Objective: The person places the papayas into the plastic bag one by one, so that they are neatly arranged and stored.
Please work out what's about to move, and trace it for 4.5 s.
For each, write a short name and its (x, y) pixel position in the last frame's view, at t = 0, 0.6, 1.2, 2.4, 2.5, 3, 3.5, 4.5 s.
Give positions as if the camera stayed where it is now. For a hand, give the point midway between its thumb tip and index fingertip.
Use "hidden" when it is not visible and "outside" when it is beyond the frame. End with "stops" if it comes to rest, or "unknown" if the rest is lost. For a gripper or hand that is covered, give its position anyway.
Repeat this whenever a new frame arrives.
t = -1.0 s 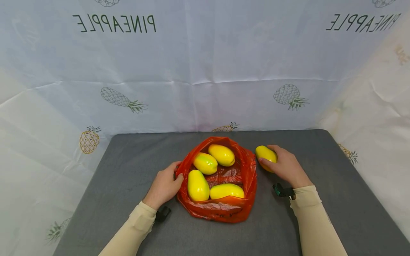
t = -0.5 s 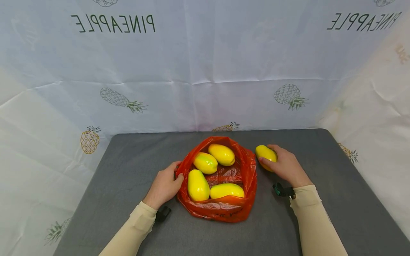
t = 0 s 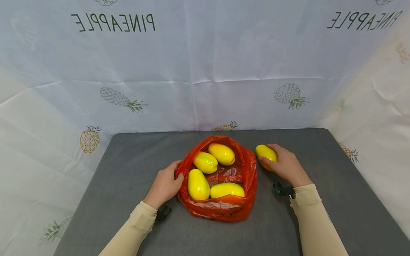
yellow papaya: (267, 156) (268, 153) (266, 149) (239, 162) (237, 163) (231, 166) stops
right hand: (265, 153) (267, 150) (264, 146) (233, 160) (231, 161) (226, 167) stops

